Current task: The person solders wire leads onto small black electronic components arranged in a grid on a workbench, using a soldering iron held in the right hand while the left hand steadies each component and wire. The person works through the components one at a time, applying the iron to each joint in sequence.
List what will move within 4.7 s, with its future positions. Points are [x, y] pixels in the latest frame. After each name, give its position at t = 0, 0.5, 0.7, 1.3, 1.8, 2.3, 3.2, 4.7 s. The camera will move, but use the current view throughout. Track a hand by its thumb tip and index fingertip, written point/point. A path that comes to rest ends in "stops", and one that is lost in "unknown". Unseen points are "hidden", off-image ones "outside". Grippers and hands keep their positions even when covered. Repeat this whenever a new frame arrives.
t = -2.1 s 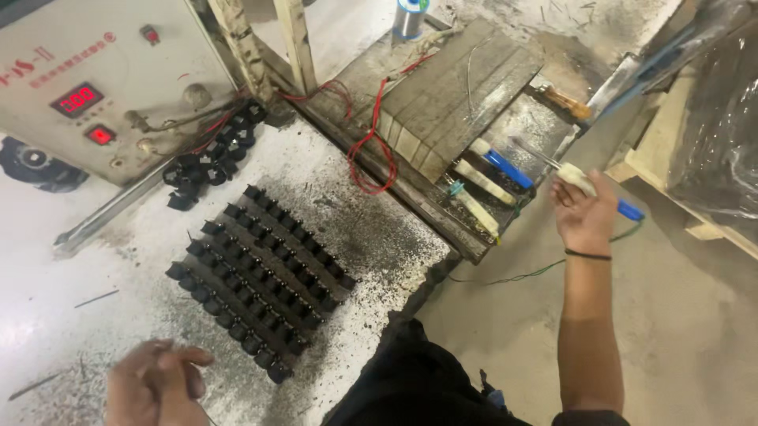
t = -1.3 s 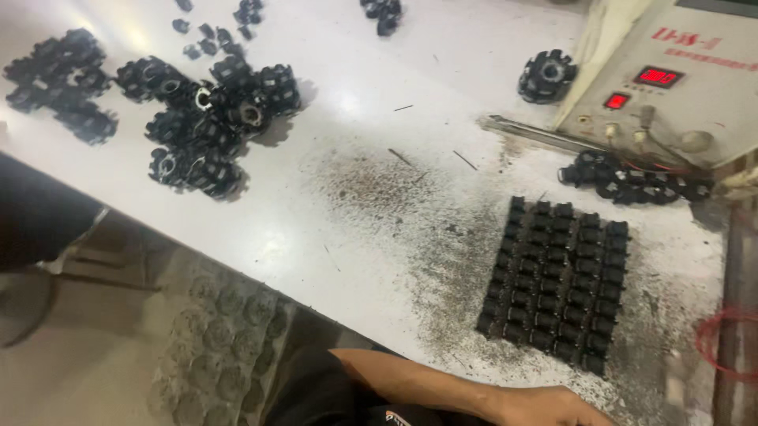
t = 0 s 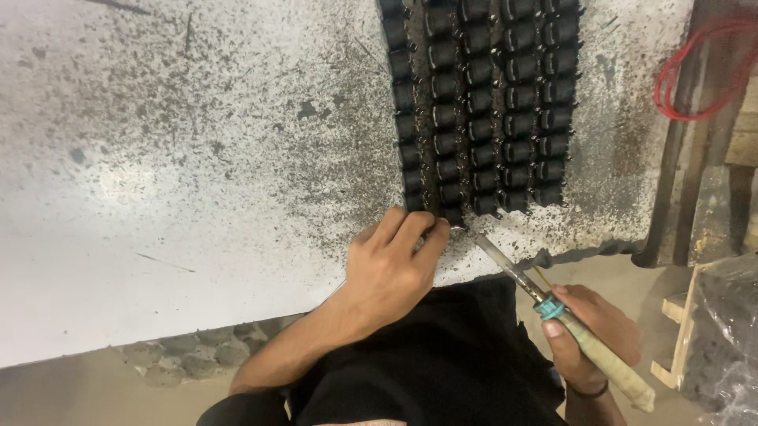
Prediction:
cream soldering iron with teal collar: [561, 318] [553, 318] [549, 320] [576, 292] [563, 295] [587, 266] [584, 261] [588, 208]
thin solder wire: [452, 228] [454, 221] [454, 218] [456, 208] hidden hidden hidden [465, 119]
left hand: [425, 247]/[443, 220] [442, 257]/[449, 231] [444, 256]/[452, 232] [432, 229]/[442, 203] [443, 236]/[449, 210] [429, 210]/[442, 180] [437, 203]/[449, 175] [425, 169]/[443, 132]
right hand: [547, 314]/[561, 287] [538, 312]/[553, 287] [537, 319]/[553, 294] [563, 292]/[574, 260] [538, 289]/[554, 266] [582, 271]/[584, 235] [568, 254]/[576, 221] [582, 210]/[584, 176]

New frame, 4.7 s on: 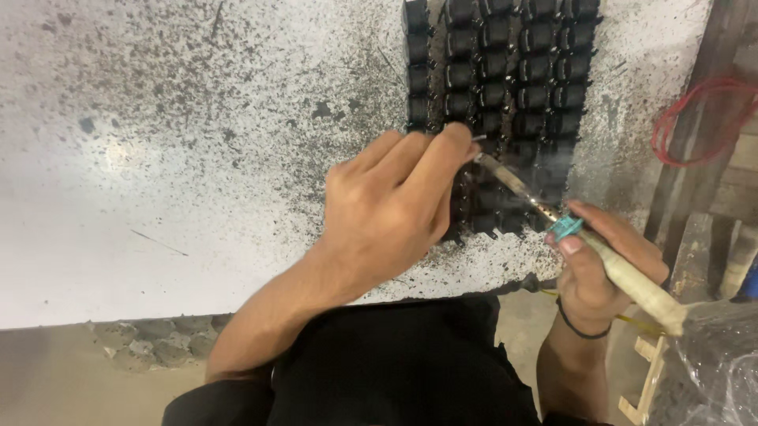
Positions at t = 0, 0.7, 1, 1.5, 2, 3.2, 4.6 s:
cream soldering iron with teal collar: [579, 237] [533, 236] [583, 215] [572, 197] [594, 190] [609, 152] [584, 118]
thin solder wire: [476, 138] [489, 119] [496, 108] hidden hidden hidden hidden
left hand: [432, 181]/[454, 148] [446, 175]/[459, 147] [441, 145]/[464, 124] [445, 143]/[453, 126] [445, 147]/[471, 115] [451, 114]/[472, 70] [456, 64]/[465, 50]
right hand: [575, 238]/[579, 207] [520, 235]/[539, 212] [583, 211]/[587, 183] [560, 194]/[567, 163] [578, 180]/[585, 150] [589, 145]/[604, 112] [560, 116]/[578, 80]

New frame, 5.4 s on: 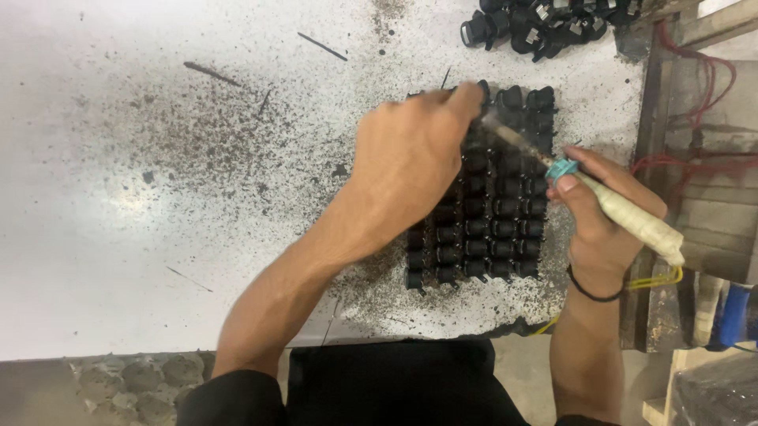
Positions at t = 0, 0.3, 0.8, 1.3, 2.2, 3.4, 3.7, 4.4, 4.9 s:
cream soldering iron with teal collar: [578, 180] [563, 158] [554, 159] [549, 157] [530, 165] [500, 160] [509, 198] [495, 184] [517, 217]
thin solder wire: hidden hidden hidden hidden [425, 117] [410, 133] [406, 137] [410, 143] [414, 146]
left hand: [439, 129]/[453, 112] [437, 105]/[448, 91] [444, 124]/[451, 112] [448, 123]/[452, 109] [401, 131]/[411, 119] [402, 110]/[406, 103] [386, 148]/[397, 135] [404, 143]/[415, 130] [396, 156]/[405, 145]
right hand: [561, 177]/[567, 148] [553, 156]/[556, 127] [540, 161]/[546, 131] [531, 156]/[540, 129] [517, 165]/[520, 135] [485, 160]/[490, 133] [492, 197]/[500, 168] [475, 182]/[481, 153] [503, 211]/[510, 183]

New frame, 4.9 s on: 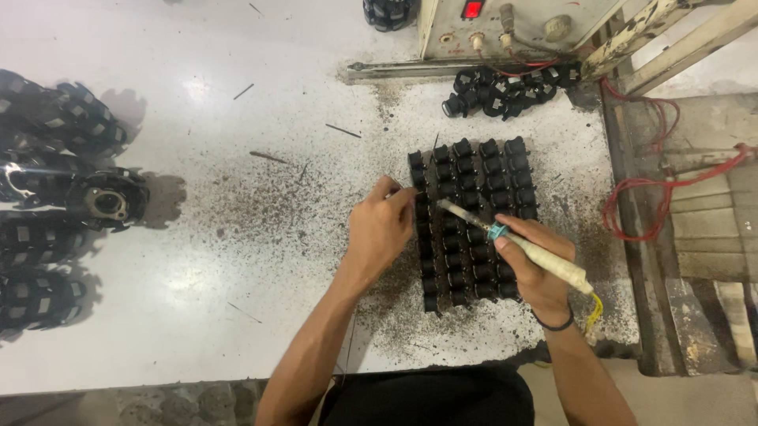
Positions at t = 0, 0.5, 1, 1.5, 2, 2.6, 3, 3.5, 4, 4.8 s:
cream soldering iron with teal collar: [513, 240] [498, 235] [492, 231] [519, 245] [503, 256] [487, 258] [516, 286] [500, 285] [494, 280] [509, 309]
thin solder wire: [419, 193] [428, 203] [429, 208] [430, 212] [431, 217] [433, 228] [435, 236] hidden hidden [436, 256]
left hand: [405, 202]/[412, 192] [414, 208]/[421, 199] [417, 209]/[423, 200] [405, 212]/[408, 204] [419, 226]/[423, 219] [424, 226]/[428, 217] [419, 246]/[426, 237] [425, 251]/[428, 241] [425, 244]/[428, 236] [425, 262]/[427, 254]
right hand: [500, 236]/[502, 212] [483, 235]/[484, 210] [476, 230]/[476, 208] [505, 241]/[507, 215] [491, 254]/[492, 230] [473, 257]/[475, 233] [503, 284]/[506, 258] [487, 284]/[493, 259] [482, 281]/[484, 255] [498, 308]/[502, 282]

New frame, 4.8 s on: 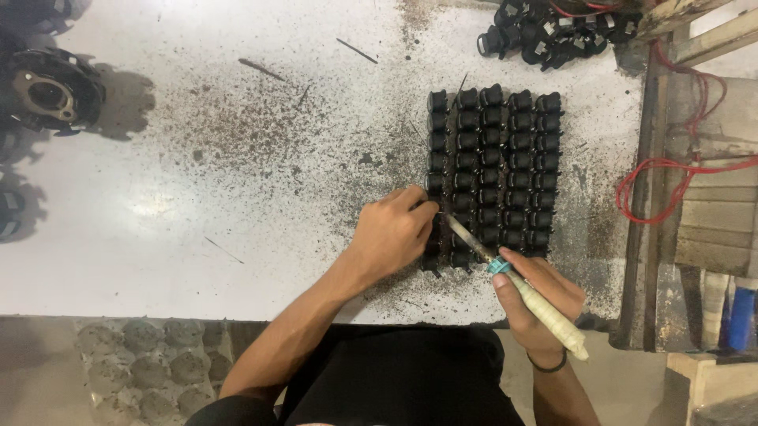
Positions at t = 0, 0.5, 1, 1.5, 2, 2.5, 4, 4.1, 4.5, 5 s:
cream soldering iron with teal collar: [510, 276] [501, 276] [504, 273] [521, 287] [507, 298] [492, 302] [505, 323] [505, 323] [502, 321] [514, 352]
thin solder wire: [441, 212] hidden hidden hidden [440, 233] hidden hidden hidden hidden [431, 273]
left hand: [427, 216]/[431, 209] [427, 223]/[434, 210] [426, 222]/[433, 211] [413, 217]/[419, 206] [427, 236]/[430, 230] [430, 239]/[434, 232] [425, 265]/[431, 252] [424, 265]/[432, 252] [428, 259]/[434, 249] [416, 285]/[426, 271]
right hand: [499, 274]/[508, 248] [486, 271]/[497, 246] [487, 267]/[499, 241] [511, 282]/[519, 257] [496, 294]/[504, 268] [479, 296]/[487, 269] [493, 317]/[500, 292] [493, 318]/[499, 292] [489, 316]/[495, 292] [505, 349]/[513, 321]

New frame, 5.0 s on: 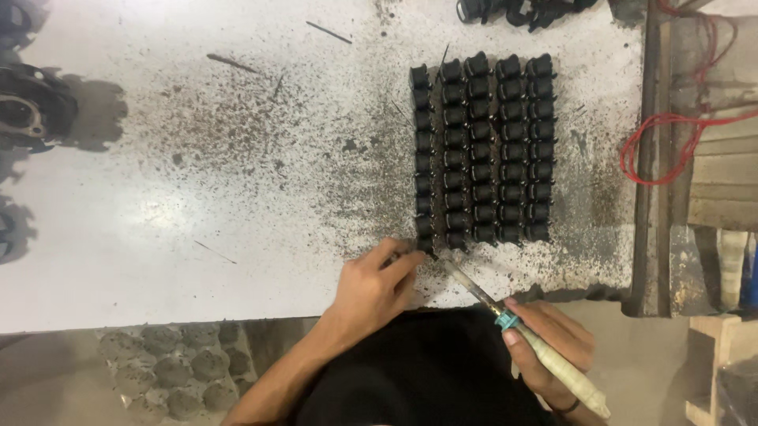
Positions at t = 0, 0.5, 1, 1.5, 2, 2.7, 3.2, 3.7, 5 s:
cream soldering iron with teal collar: [519, 330] [507, 328] [499, 329] [553, 324] [707, 353] [704, 256] stops
plain cream taped soldering iron: [732, 251] [732, 251] [732, 251] [732, 251] [732, 251] [730, 262] [739, 275] [523, 244] [509, 303]
left hand: [414, 270]/[422, 255] [420, 267]/[424, 257] [423, 271]/[428, 258] [403, 283]/[413, 262] [458, 308]/[468, 304] [461, 288]/[469, 285] [471, 285]/[472, 283] [483, 271]/[492, 270] [407, 255]/[416, 243]
right hand: [510, 327]/[516, 298] [494, 322]/[502, 296] [485, 321]/[494, 293] [531, 317]/[532, 289] [733, 367]/[712, 334] [698, 259]/[719, 254] [729, 279]/[745, 281] [518, 274]/[535, 249] [503, 304]/[499, 279]

